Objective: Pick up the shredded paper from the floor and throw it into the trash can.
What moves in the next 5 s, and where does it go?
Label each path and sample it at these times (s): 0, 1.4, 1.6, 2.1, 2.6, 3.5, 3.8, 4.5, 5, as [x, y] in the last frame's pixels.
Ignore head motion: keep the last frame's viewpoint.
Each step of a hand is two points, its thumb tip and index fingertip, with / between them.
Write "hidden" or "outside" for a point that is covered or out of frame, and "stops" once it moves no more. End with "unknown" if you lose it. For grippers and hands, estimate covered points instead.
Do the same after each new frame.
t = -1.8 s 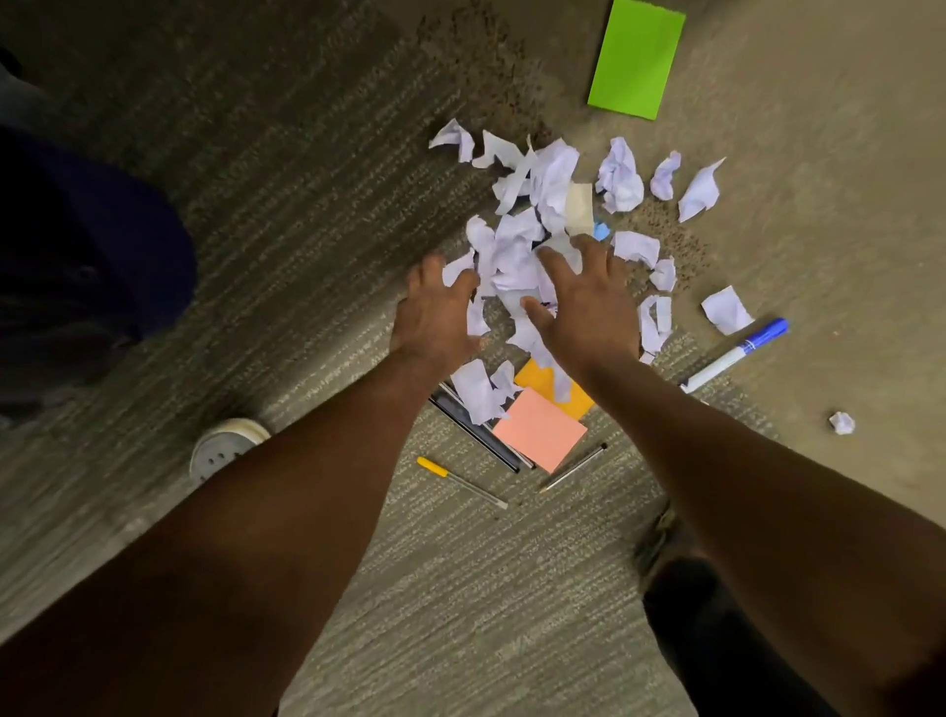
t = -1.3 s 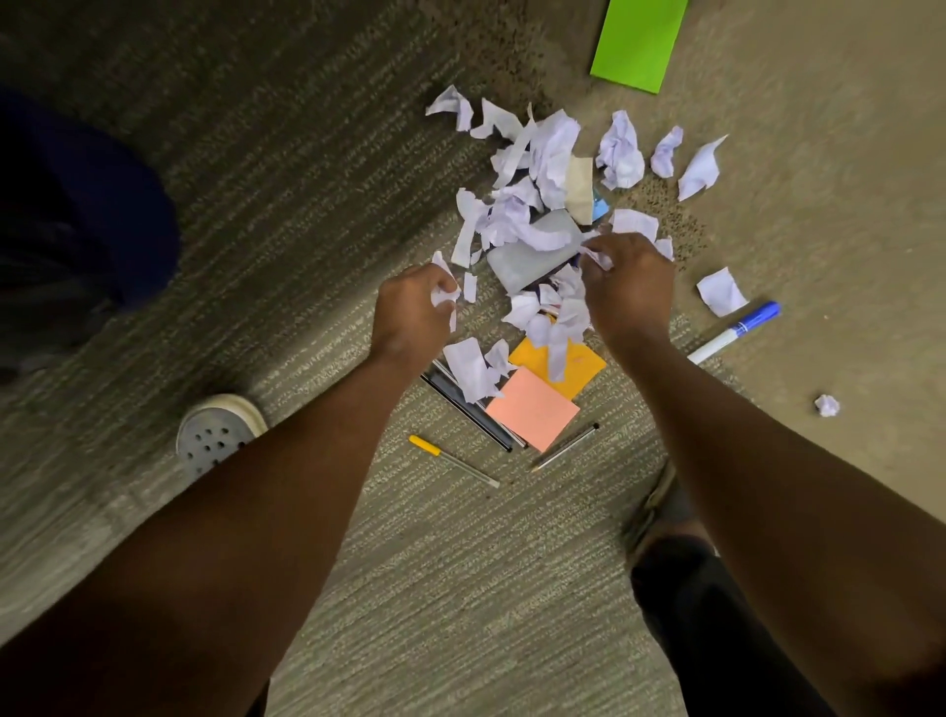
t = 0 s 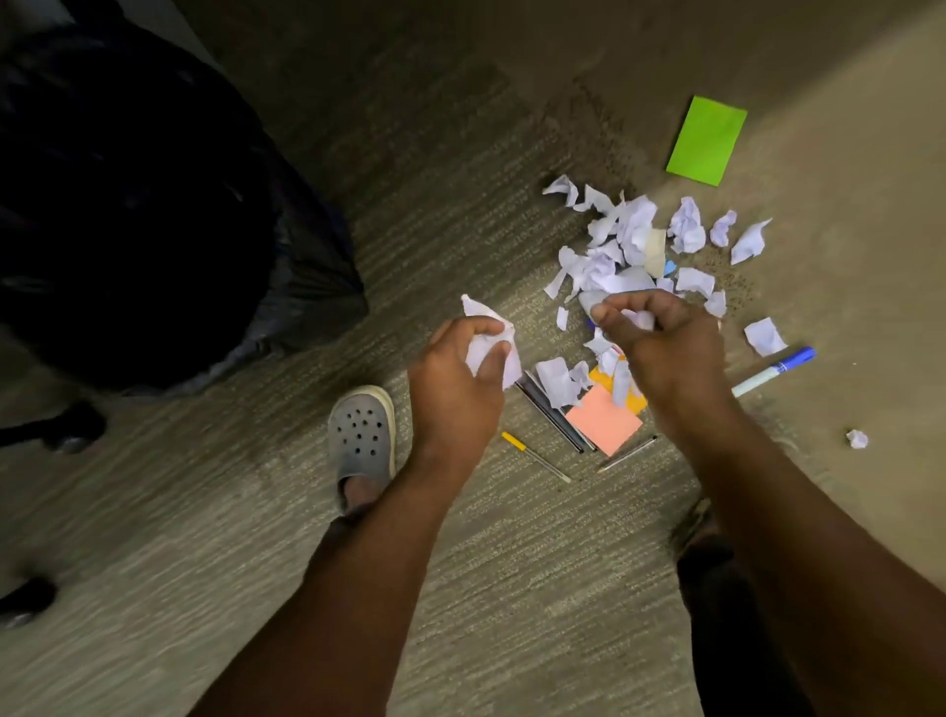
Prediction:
bunch of white paper scraps: [560, 380] [560, 380] [560, 380] [566, 377] [572, 375] [167, 240] [66, 255] hidden hidden
bunch of white paper scraps: [606, 352] [606, 352] [606, 352] [602, 324] [658, 319] [351, 151] [193, 271] hidden hidden
left hand: [501, 345]/[502, 331] [543, 413]/[535, 381] [581, 405]/[569, 361] [585, 381]/[585, 358] [567, 378]/[567, 367] [113, 207]/[129, 189] [57, 249]/[24, 203] [495, 336]/[495, 311] [609, 304]/[605, 214]
right hand: [593, 307]/[601, 309] [605, 407]/[624, 375] [623, 398]/[649, 362] [599, 337]/[648, 302] [664, 324]/[661, 320] [295, 128]/[277, 102] [51, 214]/[33, 172] [597, 341]/[594, 330] [704, 284]/[759, 244]

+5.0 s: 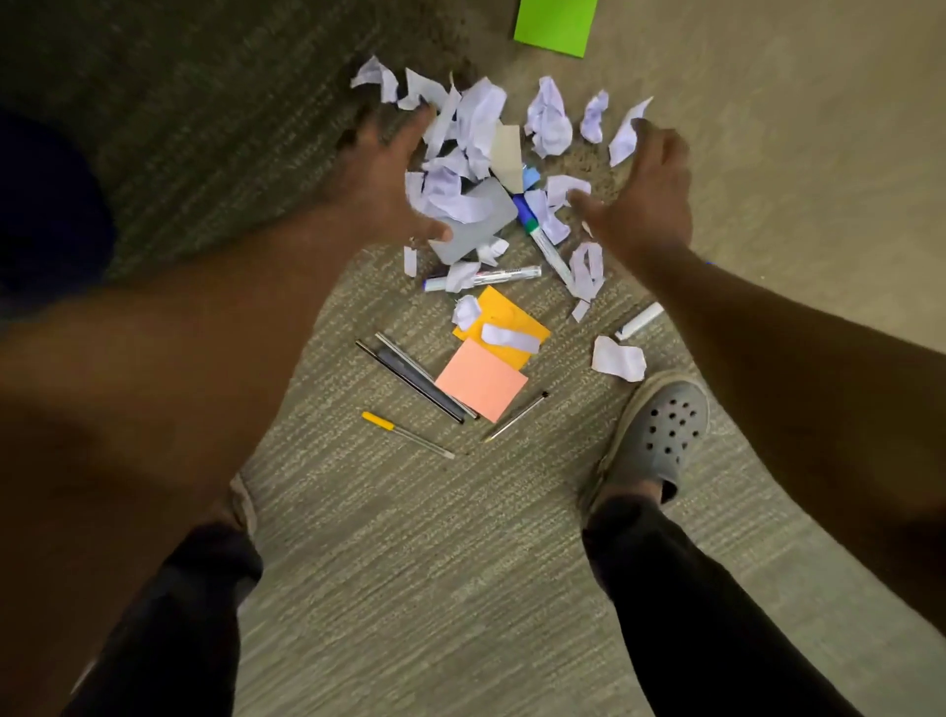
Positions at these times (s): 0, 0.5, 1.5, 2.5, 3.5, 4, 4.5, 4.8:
bunch of white paper scraps: [451, 174] [456, 145] outside outside hidden hidden hidden hidden
bunch of white paper scraps: [551, 118] [541, 163] [218, 214] outside hidden hidden hidden hidden
bunch of white paper scraps: [473, 263] [473, 263] [473, 263] [473, 263] [473, 263] [473, 263] [493, 245] [491, 247]
bunch of white paper scraps: [587, 271] [587, 271] [587, 271] [587, 271] [587, 271] [587, 271] [579, 255] [600, 248]
left hand: [450, 235]/[424, 105] [440, 173]/[445, 134] outside outside [435, 369]/[440, 316] [453, 309]/[459, 298] [459, 291]/[474, 288] [473, 261]/[501, 220]
right hand: [571, 194]/[635, 130] [528, 193]/[536, 142] [65, 150]/[80, 121] outside [521, 382]/[534, 339] [519, 337]/[523, 326] [586, 286]/[583, 275] [607, 275]/[610, 238]

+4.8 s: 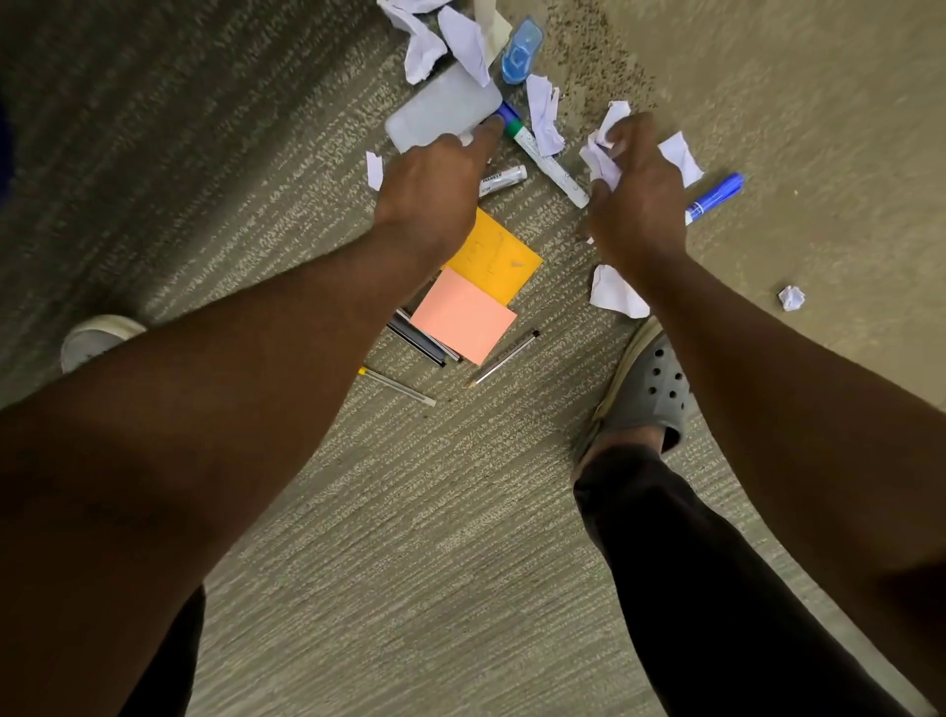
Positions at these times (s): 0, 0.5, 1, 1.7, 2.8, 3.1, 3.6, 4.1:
bunch of white paper scraps: [472, 151] [469, 156] [318, 246] outside hidden hidden hidden hidden
bunch of white paper scraps: [605, 149] [620, 108] [536, 216] hidden hidden hidden hidden hidden
bunch of white paper scraps: hidden hidden [396, 267] hidden hidden hidden hidden [339, 94]
bunch of white paper scraps: [618, 291] [618, 291] hidden hidden [605, 285] [629, 263] [672, 156] [596, 86]
left hand: [449, 167]/[483, 114] [447, 160]/[460, 144] [308, 237]/[302, 209] unknown
right hand: [612, 186]/[617, 138] [634, 129]/[638, 92] [510, 204]/[530, 214] unknown

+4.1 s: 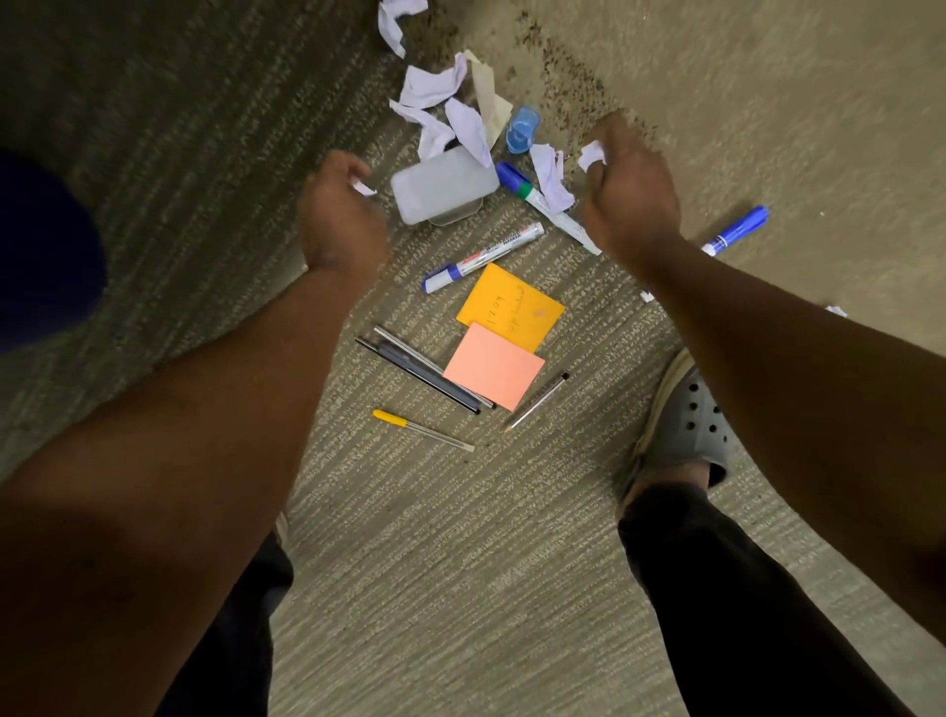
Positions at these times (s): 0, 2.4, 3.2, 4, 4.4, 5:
bunch of white paper scraps: [593, 155] outside hidden hidden hidden hidden
bunch of white paper scraps: [432, 83] [432, 83] [432, 83] [432, 83] [426, 60] [420, 68]
small crumpled paper scraps: [830, 327] [830, 327] [830, 327] [841, 314] [848, 300] [596, 159]
left hand: [348, 205]/[365, 178] outside [261, 313]/[276, 300] [441, 106]/[427, 19] [437, 69]/[408, 60] [419, 82]/[406, 95]
right hand: [604, 160]/[599, 142] outside [491, 331]/[490, 337] [841, 315]/[839, 312] [845, 306]/[855, 293] [581, 171]/[585, 124]

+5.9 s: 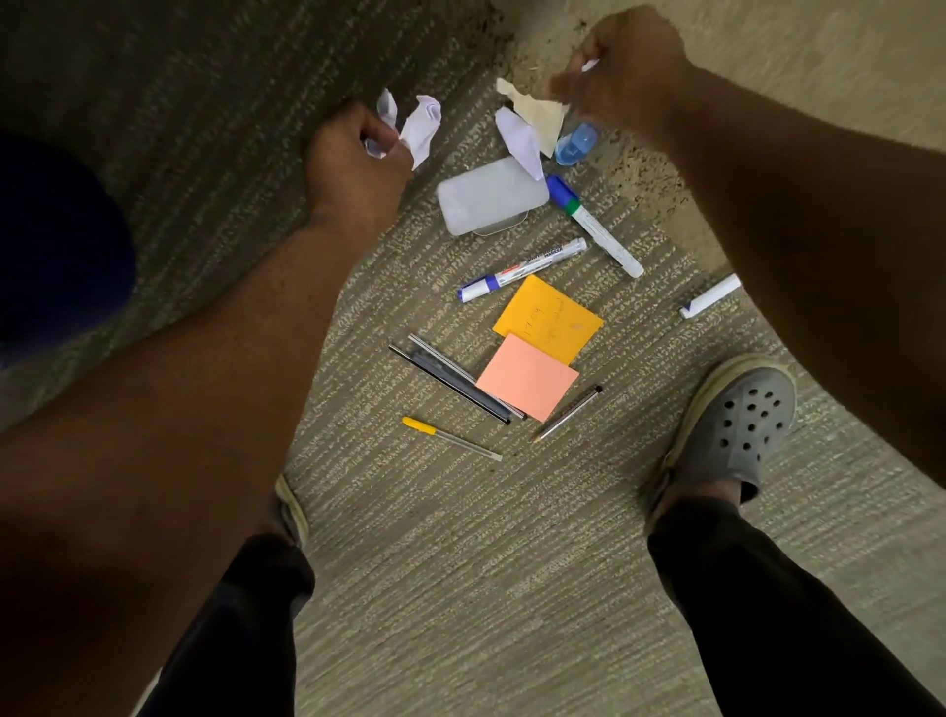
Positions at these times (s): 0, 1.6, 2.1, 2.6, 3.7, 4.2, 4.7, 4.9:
bunch of white paper scraps: [409, 127] outside hidden hidden hidden hidden hidden hidden
white paper scrap: [520, 142] [520, 142] [520, 142] [508, 143] [438, 352] hidden hidden hidden
left hand: [408, 139]/[394, 149] outside outside [427, 276]/[431, 247] [447, 374]/[434, 330] unknown

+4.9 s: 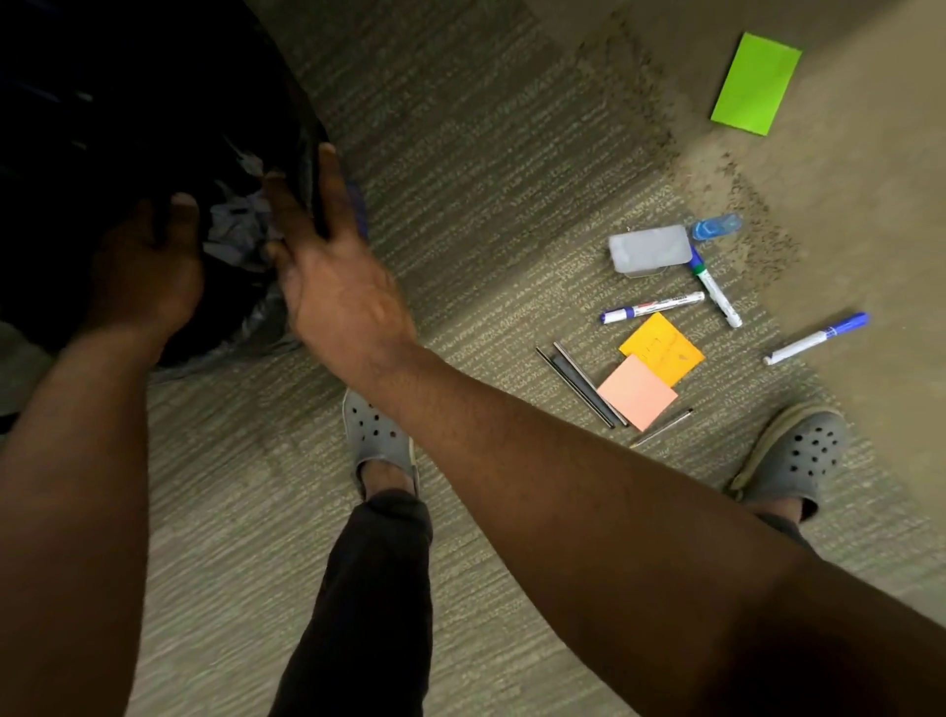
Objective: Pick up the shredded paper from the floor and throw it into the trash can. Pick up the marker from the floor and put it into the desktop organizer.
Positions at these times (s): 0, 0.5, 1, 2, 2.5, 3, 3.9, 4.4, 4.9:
white marker with blue cap: [817, 339] [817, 339] [817, 339] [817, 339] [817, 339] [814, 340] [621, 328] [647, 357] hidden
marker with blue cap and green band: [714, 288] [714, 288] [714, 288] [714, 288] [714, 288] [714, 288] [714, 288] [720, 317] hidden
white marker with purple band: [652, 308] [652, 308] [652, 308] [678, 284] [646, 291] [628, 306] [607, 321] [631, 359] hidden
gray hole punch: [649, 248] [649, 248] [649, 248] [598, 241] [606, 243] [606, 243] [606, 243] [606, 243] hidden
left hand: [181, 183]/[177, 194] [473, 232]/[477, 214] [629, 300]/[629, 264] [584, 259]/[566, 252] [657, 280]/[664, 285] [642, 294]/[643, 300] [625, 305]/[626, 305] [649, 328]/[661, 317] unknown
right hand: [274, 249]/[271, 174] [530, 304]/[540, 271] [707, 329]/[705, 318] [688, 321]/[696, 315] [660, 333]/[661, 336] [815, 332]/[822, 341] [709, 294]/[727, 278] [714, 346]/[724, 318] unknown

